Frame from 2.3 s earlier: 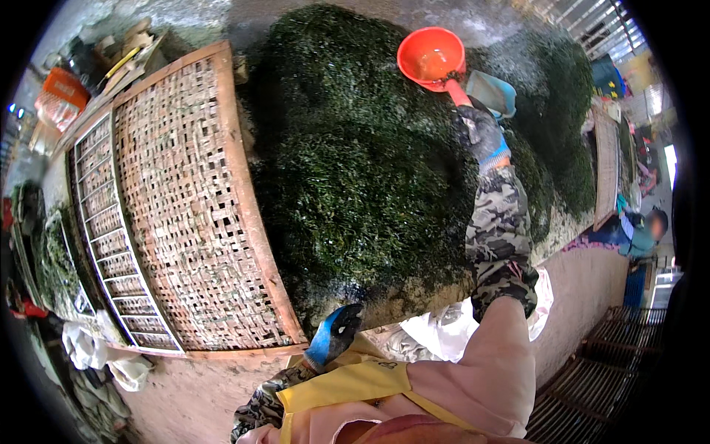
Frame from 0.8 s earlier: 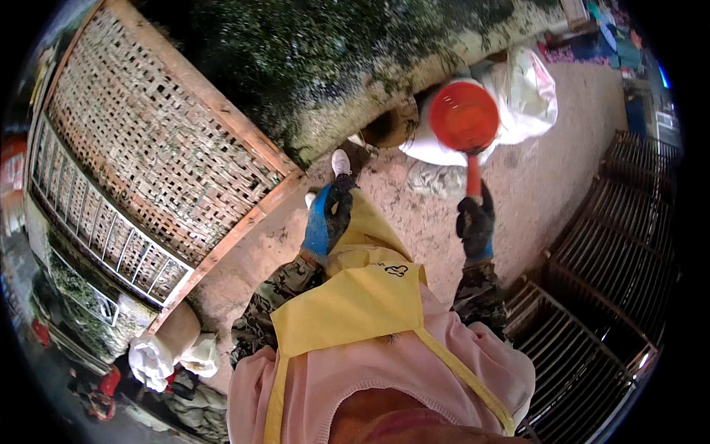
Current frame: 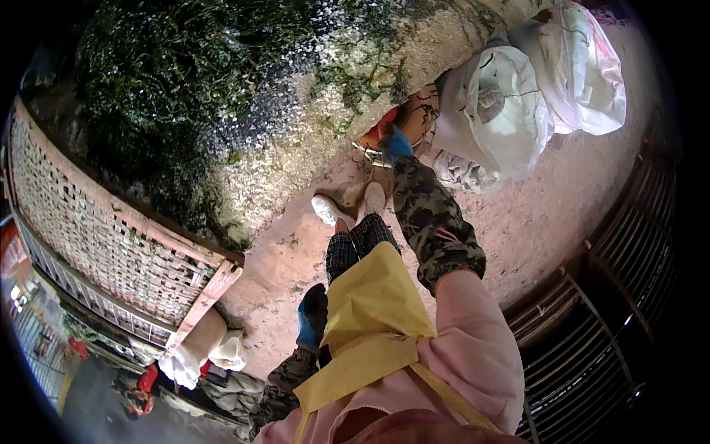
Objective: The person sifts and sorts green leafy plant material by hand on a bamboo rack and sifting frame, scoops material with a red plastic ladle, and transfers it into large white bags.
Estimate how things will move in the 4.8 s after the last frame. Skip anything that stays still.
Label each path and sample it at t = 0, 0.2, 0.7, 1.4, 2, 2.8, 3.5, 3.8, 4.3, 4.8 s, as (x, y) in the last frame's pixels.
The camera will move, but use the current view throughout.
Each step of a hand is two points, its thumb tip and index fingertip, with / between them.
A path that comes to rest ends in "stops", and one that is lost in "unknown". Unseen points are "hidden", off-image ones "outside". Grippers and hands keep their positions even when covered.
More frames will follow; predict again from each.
red plastic ladle: (385, 120) (389, 109) (494, 129) hidden hidden hidden hidden hidden (435, 149) (379, 100)
left hand: (322, 296)/(322, 286) (330, 292)/(333, 281) (355, 273)/(360, 254) (279, 292)/(279, 257) (250, 274)/(264, 238) (245, 270)/(265, 237) (277, 273)/(296, 243) (284, 267)/(296, 241) (347, 285)/(361, 254) (421, 202)/(420, 183)
right hand: (380, 138)/(388, 117) (402, 147)/(406, 132) (536, 271)/(537, 232) unknown

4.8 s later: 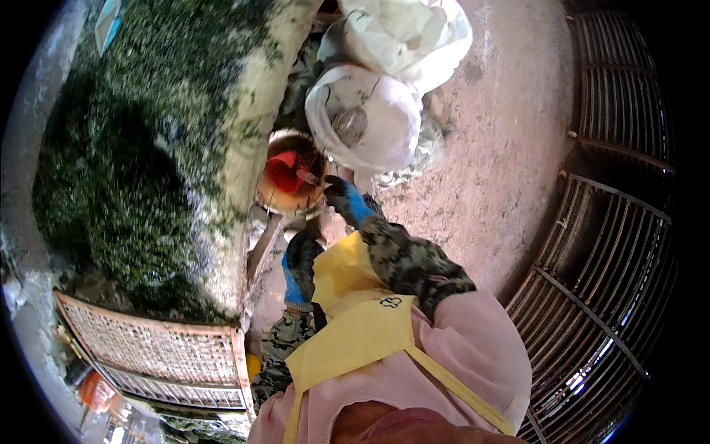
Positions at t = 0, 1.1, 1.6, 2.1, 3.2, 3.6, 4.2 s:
handful of white powder: hidden hidden (420, 2) (100, 209) (126, 213) hidden hidden
heap of dark green seaweed: (128, 228) (128, 228) (128, 228) (128, 228) (137, 220) (61, 278) (135, 218)
left hand: (310, 247)/(309, 233) (388, 26)/(383, 28) outside (87, 244)/(88, 230) (126, 237)/(113, 226) (38, 296)/(29, 285) (160, 262)/(146, 240)
right hand: (327, 194)/(323, 180) (373, 37)/(374, 36) (424, 46)/(415, 38) (91, 185)/(81, 186) (126, 199)/(115, 187) (17, 195)/(19, 221) (163, 194)/(148, 197)

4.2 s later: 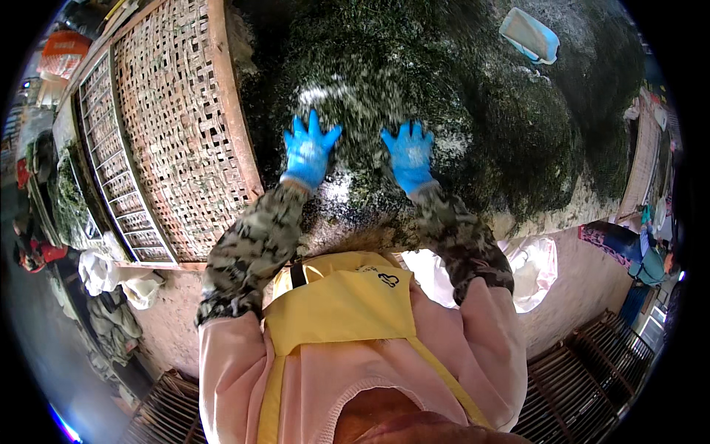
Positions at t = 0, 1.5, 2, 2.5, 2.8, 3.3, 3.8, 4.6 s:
heap of dark green seaweed: (357, 105) (372, 89) (437, 78) (371, 108) (359, 81) (343, 71) (515, 112) (465, 87)
left hand: (316, 148)/(337, 126) (335, 143)/(338, 119) (286, 73)/(304, 57) (304, 132)/(300, 107) (327, 141)/(348, 114) (338, 107)/(344, 100) outside (310, 45)/outside
right hand: (394, 145)/(387, 125) (419, 129)/(418, 112) (529, 72)/(507, 44) (511, 124)/(503, 104) (382, 167)/(375, 136) (378, 113)/(383, 93) (608, 85)/(621, 37) (591, 141)/(620, 117)

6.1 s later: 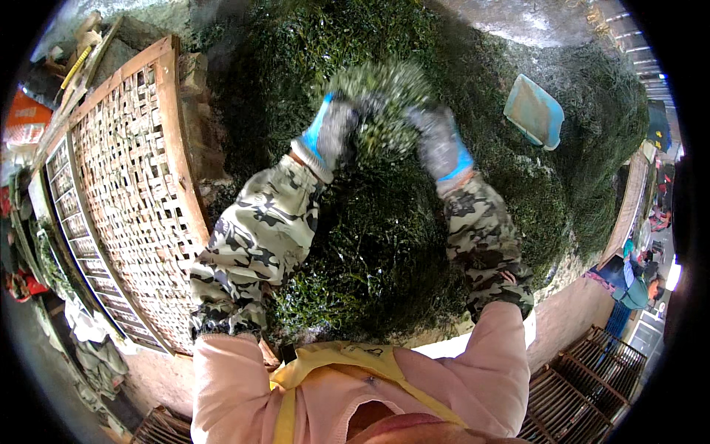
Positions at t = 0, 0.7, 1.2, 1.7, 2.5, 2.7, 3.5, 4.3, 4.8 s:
heap of dark green seaweed: (379, 117) (371, 209) (432, 375) (366, 280) (407, 361) (365, 274) (380, 320) (373, 301) (351, 221)
left hand: (349, 102)/(364, 97) (329, 205)/(335, 178) (313, 369)/(403, 220) (306, 304)/(295, 270) (331, 348)/(327, 333) (316, 310)/(285, 281) (318, 324)/(309, 300) (330, 331)/(335, 303) (320, 270)/(330, 247)
right hand: (417, 129)/(403, 113) (426, 178)/(426, 161) (574, 331)/(597, 255) (428, 314)/(448, 285) (573, 336)/(586, 279) (404, 318)/(424, 292) (489, 316)/(485, 274) (405, 334)/(408, 310) (360, 265)/(368, 246)

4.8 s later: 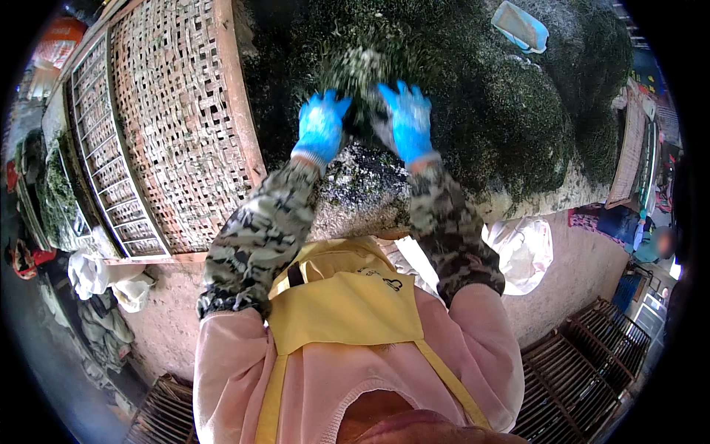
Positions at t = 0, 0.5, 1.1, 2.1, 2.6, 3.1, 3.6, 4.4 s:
heap of dark green seaweed: (366, 72) (369, 90) (383, 101) (370, 93) stops
bunch of long seaweed strands: hidden hidden (366, 87) outside hidden outside (357, 74) (336, 98)
left hand: (337, 125)/(347, 99) (373, 160)/(368, 127) (366, 78)/(360, 60) unknown
right hand: (376, 113)/(382, 87) (411, 115)/(420, 93) (421, 153)/(420, 132) (364, 78)/(361, 60) (360, 118)/(359, 109) (563, 29)/outside (403, 132)/(393, 114) (339, 38)/(321, 30)

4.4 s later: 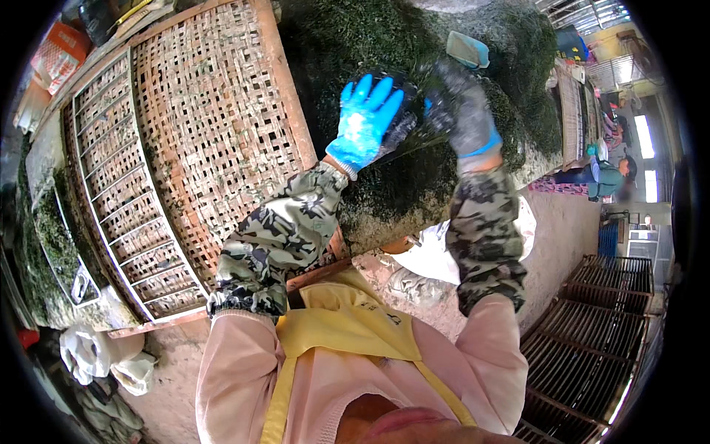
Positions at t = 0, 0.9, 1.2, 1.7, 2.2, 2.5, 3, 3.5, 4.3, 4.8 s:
bunch of long seaweed strands: (419, 111) (550, 106) (549, 120) (470, 99) (476, 131) (544, 218) (580, 253) (551, 139) (464, 144) (317, 131)
left hand: (397, 128)/(396, 94) (339, 118)/(339, 103) (348, 113)/(344, 106) (457, 121)/(439, 83) (375, 102)/(372, 102) (350, 99)/(347, 93) (369, 68)/(376, 61) (380, 43)/(381, 39) (459, 164)/(465, 152) (292, 109)/(313, 92)
right hand: (446, 75)/(429, 69) (601, 125)/(595, 104) (588, 99)/(579, 83) (505, 91)/(494, 79) (550, 153)/(535, 138) (567, 237)/(576, 217) (596, 257)/(602, 244) (565, 147)/(562, 129) (499, 156)/(485, 136) (371, 155)/(360, 137)

